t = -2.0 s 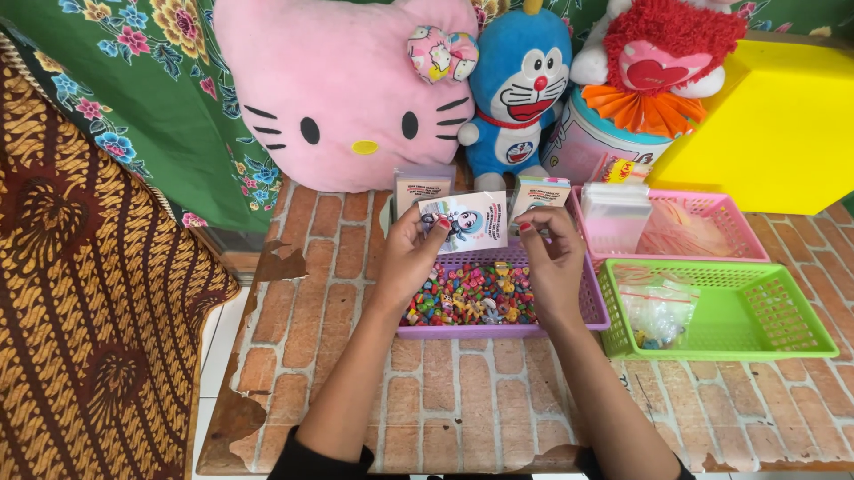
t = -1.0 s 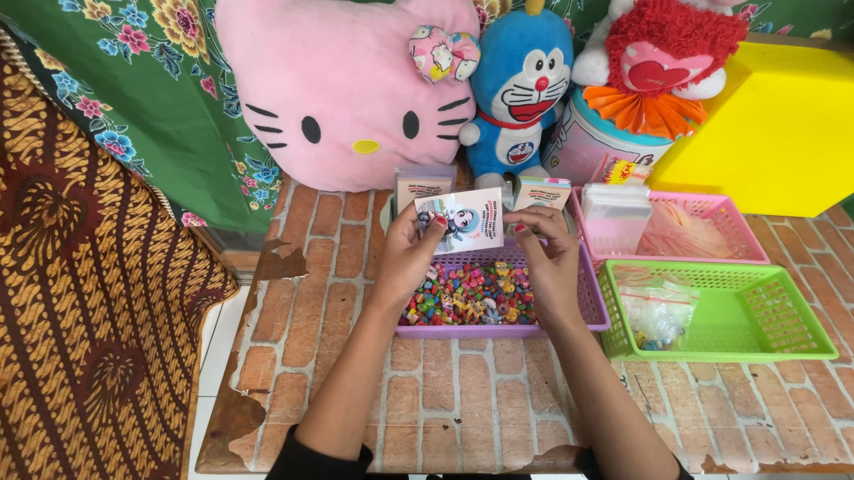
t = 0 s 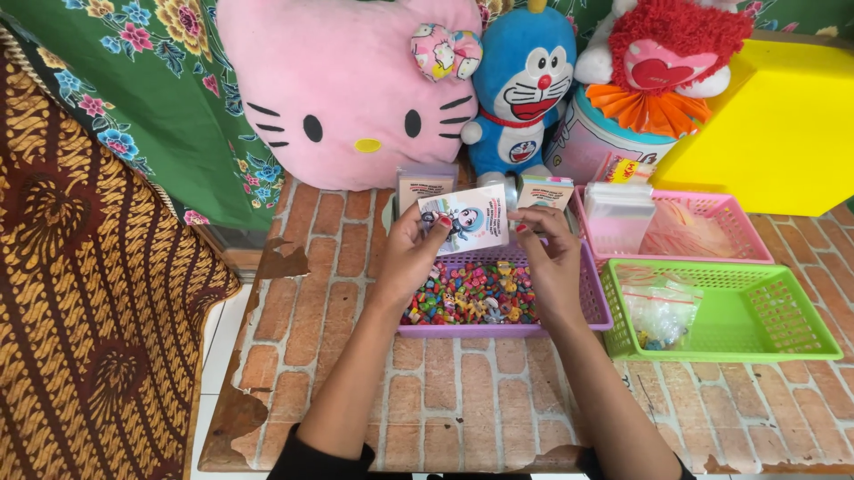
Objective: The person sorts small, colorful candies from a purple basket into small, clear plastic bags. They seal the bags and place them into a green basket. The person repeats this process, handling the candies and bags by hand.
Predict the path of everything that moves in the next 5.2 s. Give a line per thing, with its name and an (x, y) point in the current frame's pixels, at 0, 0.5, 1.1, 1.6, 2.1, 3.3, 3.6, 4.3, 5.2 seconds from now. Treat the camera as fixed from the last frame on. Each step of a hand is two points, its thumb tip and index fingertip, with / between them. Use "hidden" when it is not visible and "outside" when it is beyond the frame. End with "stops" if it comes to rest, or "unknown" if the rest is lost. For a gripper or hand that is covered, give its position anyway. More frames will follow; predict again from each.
cartoon card packet in clear plastic sleeve: (464, 220) (475, 215) (500, 255) (480, 220) (463, 230) (486, 219) (511, 211) (471, 259) (481, 239)
left hand: (447, 224)/(449, 209) (449, 222)/(454, 204) (478, 256)/(477, 225) (450, 238)/(455, 201) (424, 213)/(430, 179) (437, 217)/(439, 177) (458, 233)/(459, 185) (466, 252)/(482, 215) (454, 237)/(464, 212)
right hand: (518, 231)/(507, 212) (523, 229)/(547, 188) (529, 224)/(561, 192) (548, 218)/(562, 188) (509, 239)/(504, 213) (522, 240)/(536, 196) (536, 234)/(557, 194) (481, 255)/(480, 211) (499, 244)/(516, 202)

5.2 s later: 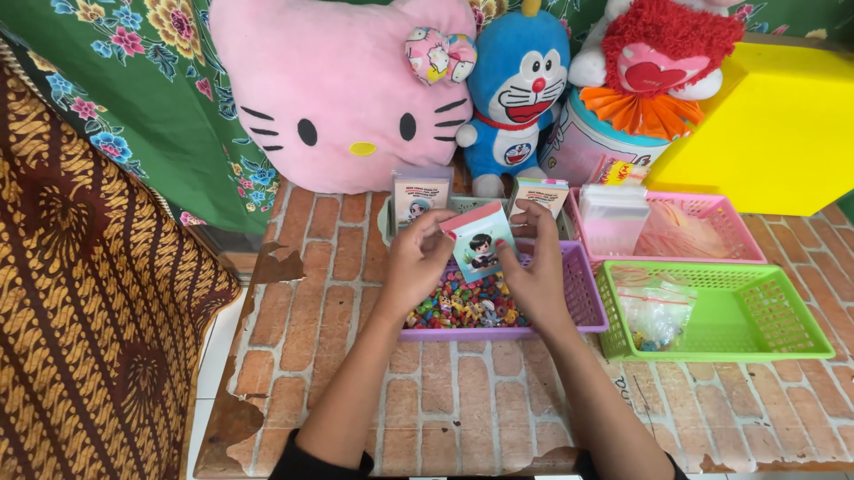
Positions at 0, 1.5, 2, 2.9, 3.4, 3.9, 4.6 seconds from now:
left hand: (454, 239)/(464, 214) (434, 218)/(448, 206) stops
right hand: (498, 246)/(516, 205) (486, 247)/(490, 231) stops

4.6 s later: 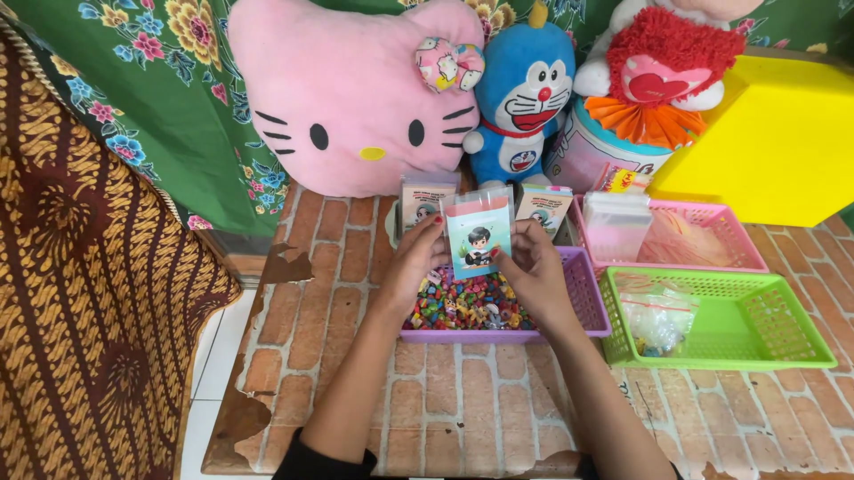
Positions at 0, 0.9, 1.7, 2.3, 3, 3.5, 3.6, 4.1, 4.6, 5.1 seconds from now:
cartoon card packet in clear plastic sleeve: (478, 236) (480, 237) (479, 235) (514, 216) (476, 219) (476, 216) (474, 218) (482, 222) stops
left hand: (442, 221)/(451, 212) (439, 222)/(452, 214) (439, 221)/(446, 210) (463, 242)/(477, 236) (484, 248)/(482, 223) (466, 246)/(467, 221) (460, 242)/(462, 220) (463, 243)/(467, 228) (463, 245)/(471, 224) (462, 246)/(469, 220)
right hand: (492, 253)/(496, 236) (491, 251)/(497, 241) (492, 251)/(497, 241) (524, 236)/(536, 236) (482, 264)/(489, 242) (467, 275)/(470, 237) (470, 269)/(473, 233) (509, 245)/(522, 212) (509, 247)/(520, 216) (506, 248)/(509, 229)

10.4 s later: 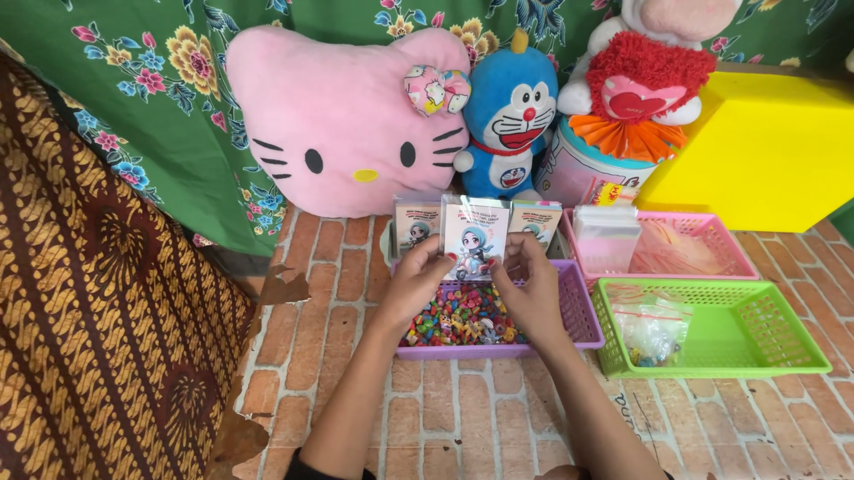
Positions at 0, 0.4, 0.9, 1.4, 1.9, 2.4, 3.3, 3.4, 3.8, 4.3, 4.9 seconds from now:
cartoon card packet in clear plastic sleeve: (474, 240) (483, 233) (490, 233) (470, 237) (472, 237) (467, 245) (428, 232) (427, 233) (417, 237) stops
left hand: (453, 264)/(460, 240) (449, 261)/(458, 233) (479, 290)/(489, 253) (452, 258)/(456, 227) (437, 255)/(430, 215) (436, 249)/(441, 232) (392, 242)/(385, 201) (394, 246)/(379, 200) (389, 247)/(367, 201) (386, 237)/(365, 204) (385, 234)/(365, 207)
right hand: (494, 264)/(498, 249) (498, 260)/(508, 251) (496, 265)/(502, 252) (496, 260)/(501, 251) (498, 256)/(506, 253) (499, 250)/(503, 249) (458, 239)/(460, 234) (457, 241)/(459, 235) (451, 239)/(452, 227) (448, 241)/(444, 221) (440, 251)/(435, 258)

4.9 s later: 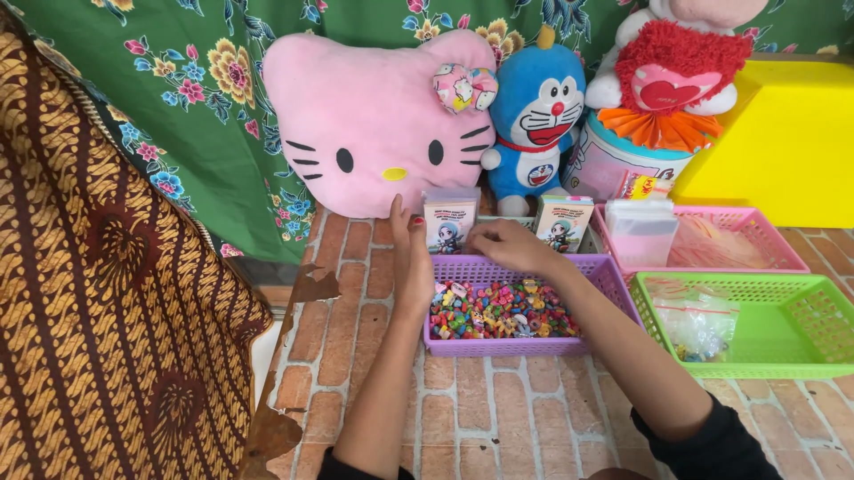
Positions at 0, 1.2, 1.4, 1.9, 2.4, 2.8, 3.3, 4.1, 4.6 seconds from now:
cream card with cartoon girl on scooter: (562, 227) (562, 227) (562, 227) (562, 227) (562, 227) (562, 227) (563, 225) (539, 252) (532, 254)
left hand: (420, 221)/(397, 196) (423, 212)/(414, 193) (423, 217)/(411, 198) (422, 218)/(411, 198) (418, 221)/(418, 198) (416, 214)/(427, 190) (430, 221)/(455, 202) (499, 291)/(483, 205) (504, 308)/(496, 206)
right hand: (473, 241)/(468, 250) (456, 244)/(460, 247) (454, 242)/(458, 243) (457, 241)/(464, 252) (521, 222)/(522, 219) (561, 221)/(566, 197) (576, 203)/(574, 196) (531, 223)/(532, 194) (525, 227)/(536, 200)

